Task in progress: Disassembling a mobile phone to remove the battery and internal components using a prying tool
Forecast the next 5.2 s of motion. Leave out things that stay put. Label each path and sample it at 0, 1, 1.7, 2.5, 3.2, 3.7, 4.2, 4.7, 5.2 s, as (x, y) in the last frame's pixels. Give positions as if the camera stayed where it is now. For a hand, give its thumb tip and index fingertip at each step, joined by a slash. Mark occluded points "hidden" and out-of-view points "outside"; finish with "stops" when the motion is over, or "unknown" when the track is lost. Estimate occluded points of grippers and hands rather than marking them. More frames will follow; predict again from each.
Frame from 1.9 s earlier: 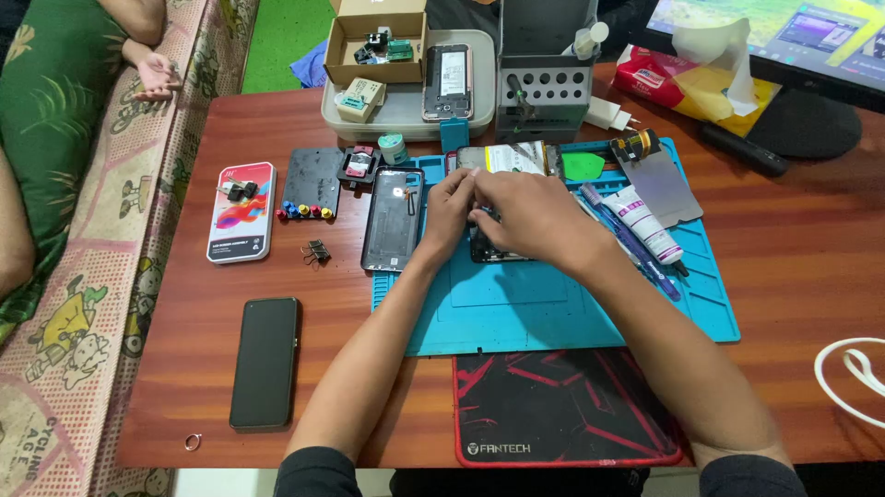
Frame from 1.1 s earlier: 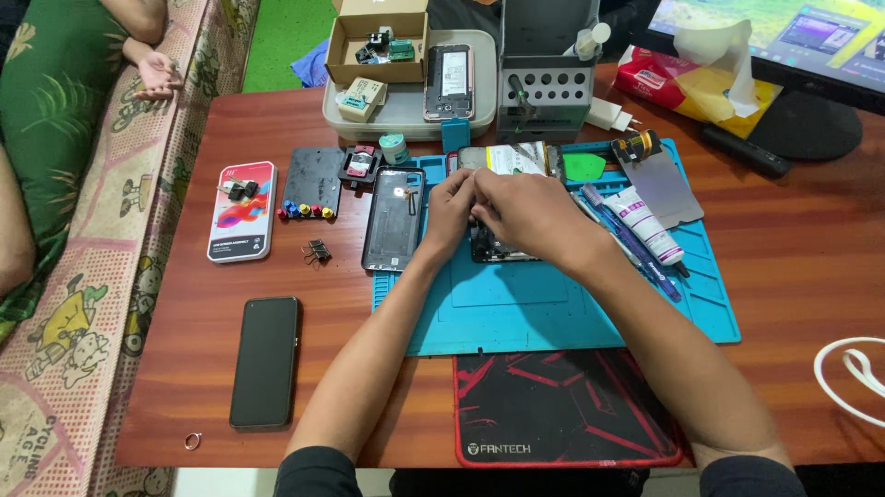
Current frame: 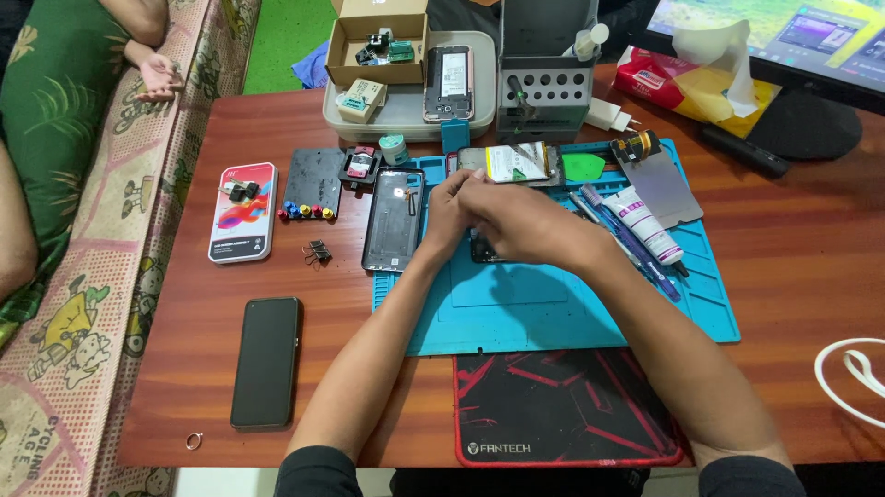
left hand: (478, 172)/(493, 183) (475, 173)/(489, 187) (477, 167)/(485, 196) (479, 170)/(488, 192) (482, 176)/(491, 192) (479, 182)/(481, 207) (482, 173)/(488, 200) (482, 174)/(491, 194) (484, 177)/(494, 191)
right hand: (477, 225)/(480, 222) (490, 217)/(483, 205) (484, 224)/(476, 214) (484, 205)/(482, 205) (480, 210)/(485, 196) (489, 224)/(471, 209) (480, 217)/(480, 202) (486, 209)/(484, 203) (482, 209)/(485, 200)

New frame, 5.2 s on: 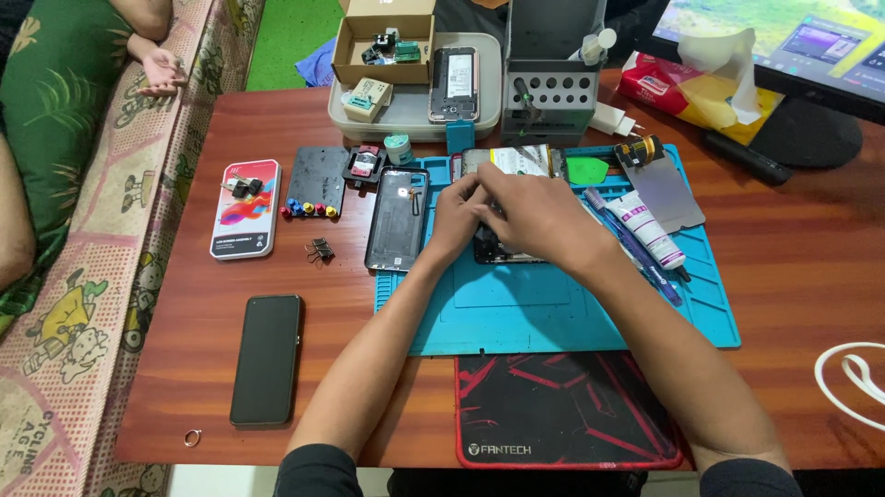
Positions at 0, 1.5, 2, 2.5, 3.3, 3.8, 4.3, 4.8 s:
left hand: (490, 177)/(499, 191) (491, 180)/(498, 197) (493, 184)/(499, 197) (491, 186)/(489, 206) (492, 187)/(498, 201) stops

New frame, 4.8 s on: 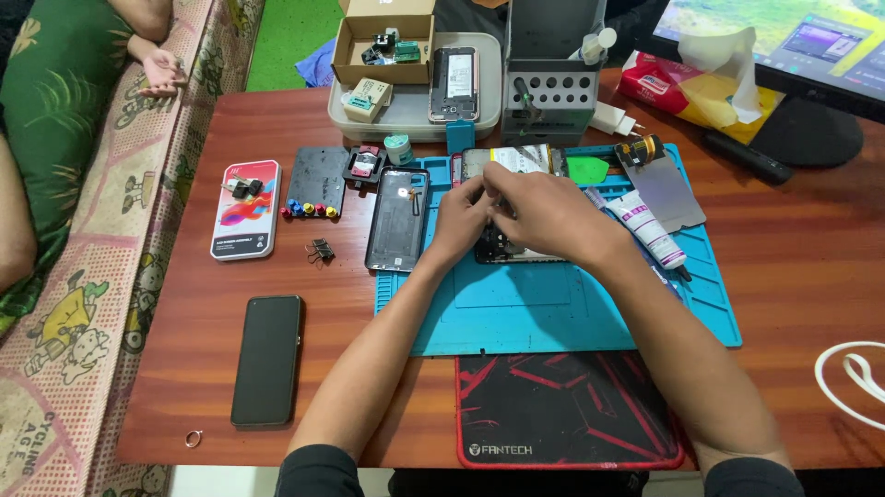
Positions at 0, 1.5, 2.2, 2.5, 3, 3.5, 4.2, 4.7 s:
slim gray precision screwdriver: (503, 207) (545, 160) (533, 171) (532, 172) (522, 176) (509, 193) (497, 203) (498, 204)
left hand: (495, 181)/(496, 204) (512, 191)/(511, 187) (512, 186)/(514, 184) (507, 183)/(512, 188) (474, 163)/(500, 183) (453, 158)/(491, 180) stops
right hand: (504, 211)/(494, 198) (541, 155)/(546, 145) (528, 163)/(532, 160) (527, 164)/(530, 161) (518, 176)/(517, 169) (508, 199)/(503, 192) (494, 213)/(492, 203) (494, 210)/(492, 205)

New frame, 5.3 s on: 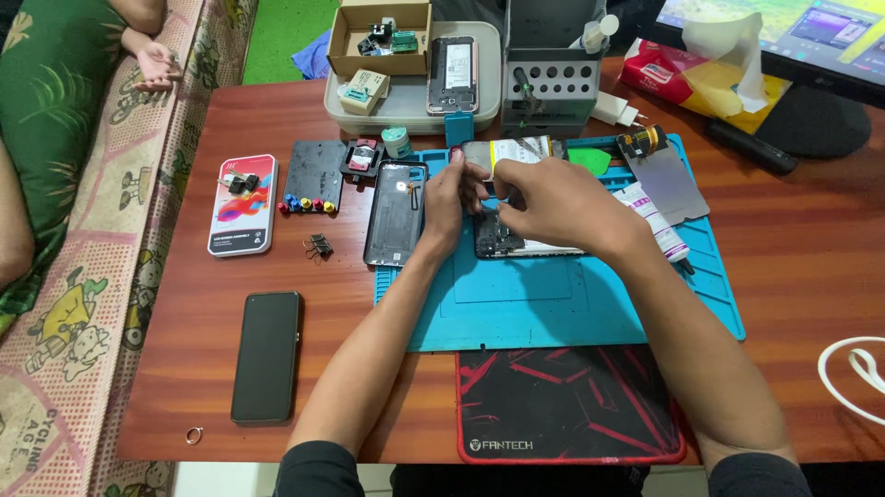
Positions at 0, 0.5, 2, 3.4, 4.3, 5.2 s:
right hand: (503, 205)/(504, 201) (507, 204)/(507, 201) (487, 214)/(485, 211) (474, 223)/(468, 216) (484, 232)/(460, 213) (470, 223)/(466, 204)

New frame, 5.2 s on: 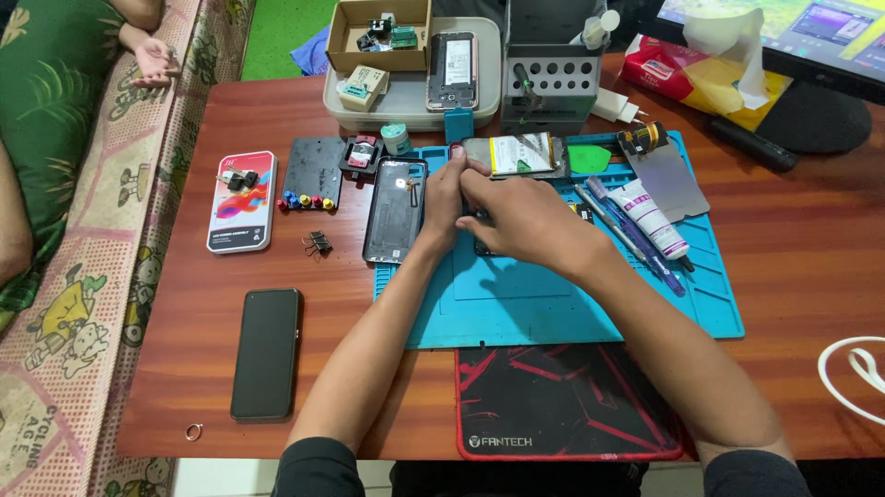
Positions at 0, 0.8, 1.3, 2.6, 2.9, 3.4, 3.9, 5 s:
left hand: (462, 148)/(489, 167) (464, 150)/(489, 168) (465, 150)/(492, 170) (471, 151)/(495, 171) (471, 153)/(496, 172) (474, 153)/(498, 171) (470, 157)/(496, 177) (502, 174)/(508, 172)
right hand: (470, 220)/(467, 201) (474, 211)/(469, 200) (473, 225)/(460, 196) (472, 223)/(451, 180) (476, 219)/(450, 178) (478, 216)/(455, 179) (482, 209)/(471, 192) (533, 137)/(550, 125)

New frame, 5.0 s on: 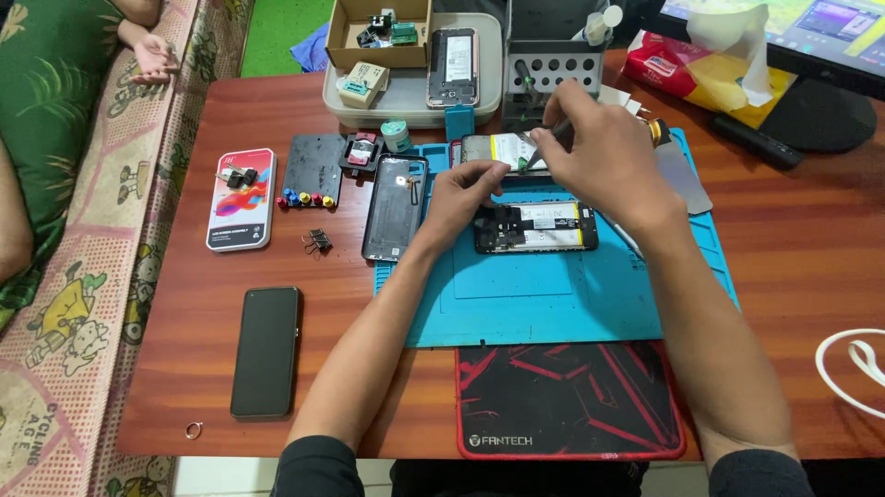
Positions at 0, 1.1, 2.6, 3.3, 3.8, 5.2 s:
opened black phone with exposed battery: (535, 228) (535, 228) (466, 213) (454, 208) (488, 193) (503, 172)
slim gray precision screwdriver: (548, 142) (558, 136) (547, 191) (514, 119) (513, 109) (558, 92)
left hand: (503, 171)/(509, 170) (511, 182)/(510, 183) (437, 160)/(441, 123) (454, 123)/(454, 99) (483, 120)/(481, 102) (445, 103)/(548, 119)
right hand: (534, 134)/(552, 122) (552, 129)/(569, 119) (555, 193)/(552, 190) (531, 137)/(516, 112) (496, 139)/(499, 144) (527, 124)/(544, 136)

